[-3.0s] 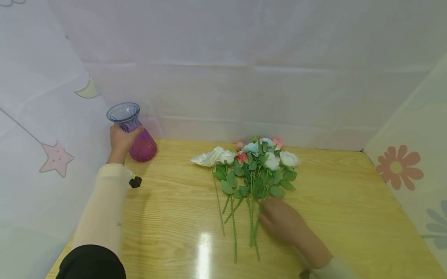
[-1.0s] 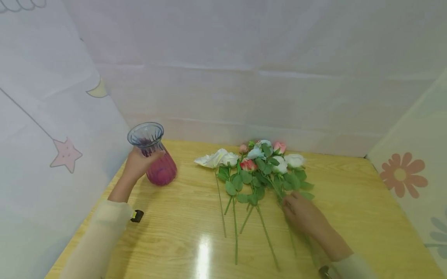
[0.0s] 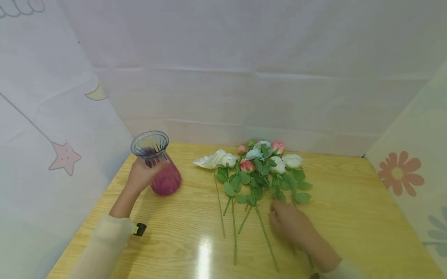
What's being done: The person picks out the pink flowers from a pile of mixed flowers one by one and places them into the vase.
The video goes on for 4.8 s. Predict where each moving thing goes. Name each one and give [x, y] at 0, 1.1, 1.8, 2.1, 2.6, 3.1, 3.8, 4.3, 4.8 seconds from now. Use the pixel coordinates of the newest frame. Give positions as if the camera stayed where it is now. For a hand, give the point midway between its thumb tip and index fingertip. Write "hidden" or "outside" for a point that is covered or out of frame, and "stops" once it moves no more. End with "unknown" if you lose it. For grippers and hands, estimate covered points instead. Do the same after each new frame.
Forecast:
coral pink rose: [254, 198] [255, 197] [256, 195] [257, 191] [259, 185] [261, 181] [262, 175] [262, 167] [253, 157]
right hand: [276, 216] [274, 230] [277, 227] [276, 226] [272, 220] [266, 210] [259, 202] [258, 188] [248, 178]

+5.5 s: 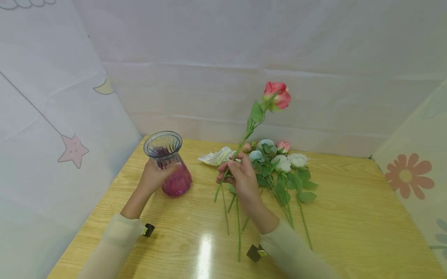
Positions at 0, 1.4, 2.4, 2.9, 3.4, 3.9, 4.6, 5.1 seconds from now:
coral pink rose: [246, 138] [235, 108] [214, 110] [192, 110] [173, 125] [172, 135] stops
right hand: [234, 160] [207, 121] [185, 130] [171, 137] [169, 145] [172, 146] [175, 152] [187, 156]

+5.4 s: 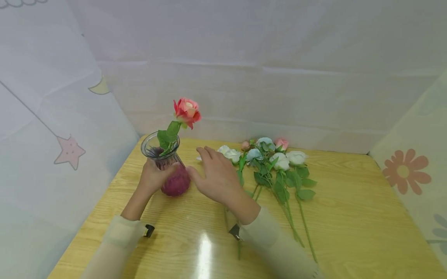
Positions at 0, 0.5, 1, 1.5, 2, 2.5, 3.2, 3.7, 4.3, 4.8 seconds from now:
white rose: [236, 186] [236, 186] [236, 186] [236, 186] [236, 186] [238, 188] [244, 179] [234, 178] [222, 177] [222, 178]
white lily with thin stem: [221, 151] [221, 151] [221, 151] [221, 151] [221, 151] [221, 151] [221, 151] [221, 151] [210, 164] [210, 163]
right hand: [197, 158] [215, 166] [232, 177] [239, 187] [242, 201] [244, 209] [251, 197] [237, 194] [226, 192] [233, 188]

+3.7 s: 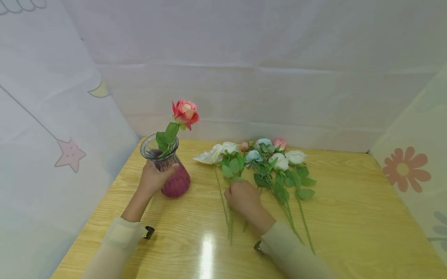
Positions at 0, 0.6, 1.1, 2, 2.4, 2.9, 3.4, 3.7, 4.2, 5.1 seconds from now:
pale pink tulip: [239, 168] [239, 168] [239, 168] [240, 171] [240, 171] [240, 171] [240, 171] [243, 171] [245, 166] [243, 158]
white rose: [233, 178] [221, 178] stops
right hand: [236, 195] [226, 193] [233, 188] [240, 189] [239, 192] [242, 196] [245, 193] [248, 189] [248, 181] [246, 173]

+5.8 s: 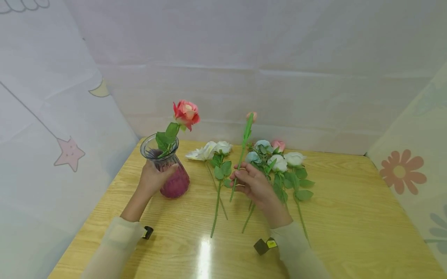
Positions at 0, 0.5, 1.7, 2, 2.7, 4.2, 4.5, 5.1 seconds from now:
pale pink tulip: [242, 151] [244, 147] [227, 126] [221, 120] [190, 119] [161, 145] [162, 145] [165, 147]
right hand: [239, 171] [227, 167] [199, 138] [190, 135] [177, 140] [171, 145] [172, 144] [178, 145]

